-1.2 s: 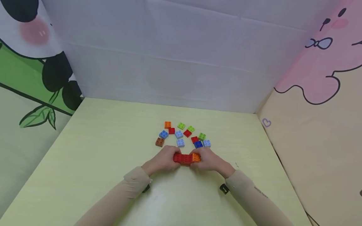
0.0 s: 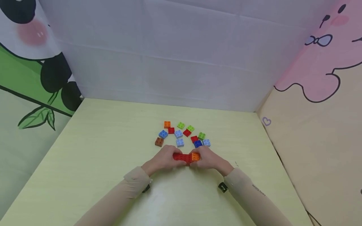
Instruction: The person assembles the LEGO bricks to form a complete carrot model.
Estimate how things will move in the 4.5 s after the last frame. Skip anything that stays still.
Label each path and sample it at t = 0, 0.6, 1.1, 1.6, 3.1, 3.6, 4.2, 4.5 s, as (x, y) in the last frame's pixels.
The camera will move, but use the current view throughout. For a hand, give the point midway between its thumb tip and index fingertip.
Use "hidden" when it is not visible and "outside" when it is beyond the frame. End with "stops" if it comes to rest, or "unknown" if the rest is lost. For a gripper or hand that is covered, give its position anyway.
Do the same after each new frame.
brown LEGO brick: (159, 142) (159, 142) (159, 142) (159, 141) (166, 147) (170, 153) stops
left hand: (180, 160) (180, 160) (177, 155) (158, 141) (165, 147) (169, 154) stops

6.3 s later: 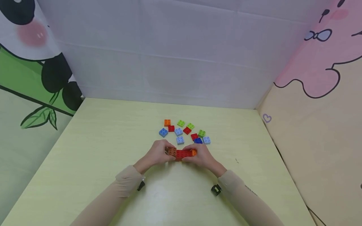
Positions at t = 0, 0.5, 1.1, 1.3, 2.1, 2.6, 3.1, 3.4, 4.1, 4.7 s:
light blue LEGO brick: (206, 140) (206, 140) (206, 140) (206, 140) (206, 140) (206, 141) (206, 141) (207, 141) (200, 139) (191, 146)
right hand: (177, 154) (180, 152) (182, 153) (182, 152) (188, 144) (201, 138) (200, 140) (200, 141) (194, 139) (184, 146)

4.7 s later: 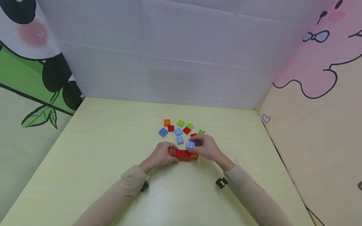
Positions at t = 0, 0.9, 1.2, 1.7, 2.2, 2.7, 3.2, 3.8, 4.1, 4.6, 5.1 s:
light blue LEGO brick: (191, 145) (188, 150) stops
left hand: (175, 155) (174, 155) (174, 155) (174, 155) (175, 155) (174, 155) (174, 156) (174, 156) (174, 156) (175, 156) (172, 148)
right hand: (184, 145) (180, 150) (180, 151) stops

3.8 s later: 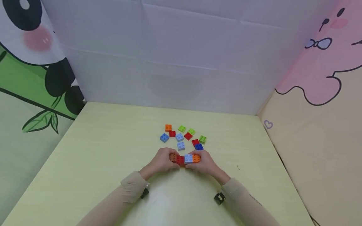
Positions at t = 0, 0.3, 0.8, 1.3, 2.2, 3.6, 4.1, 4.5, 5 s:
medium blue LEGO brick: (164, 137) (164, 137) (164, 137) (164, 137) (164, 138) (165, 144) (165, 143) (171, 145) (177, 151)
left hand: (175, 161) (175, 161) (176, 161) (173, 153) (159, 138) (162, 144) (162, 142) (167, 144) (174, 151)

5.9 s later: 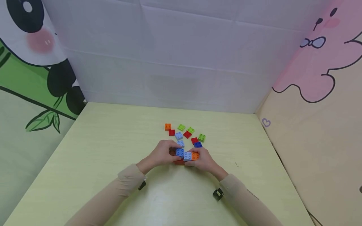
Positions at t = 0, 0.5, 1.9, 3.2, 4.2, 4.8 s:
right hand: (180, 158) (180, 158) (180, 158) (180, 158) (181, 157) (193, 144)

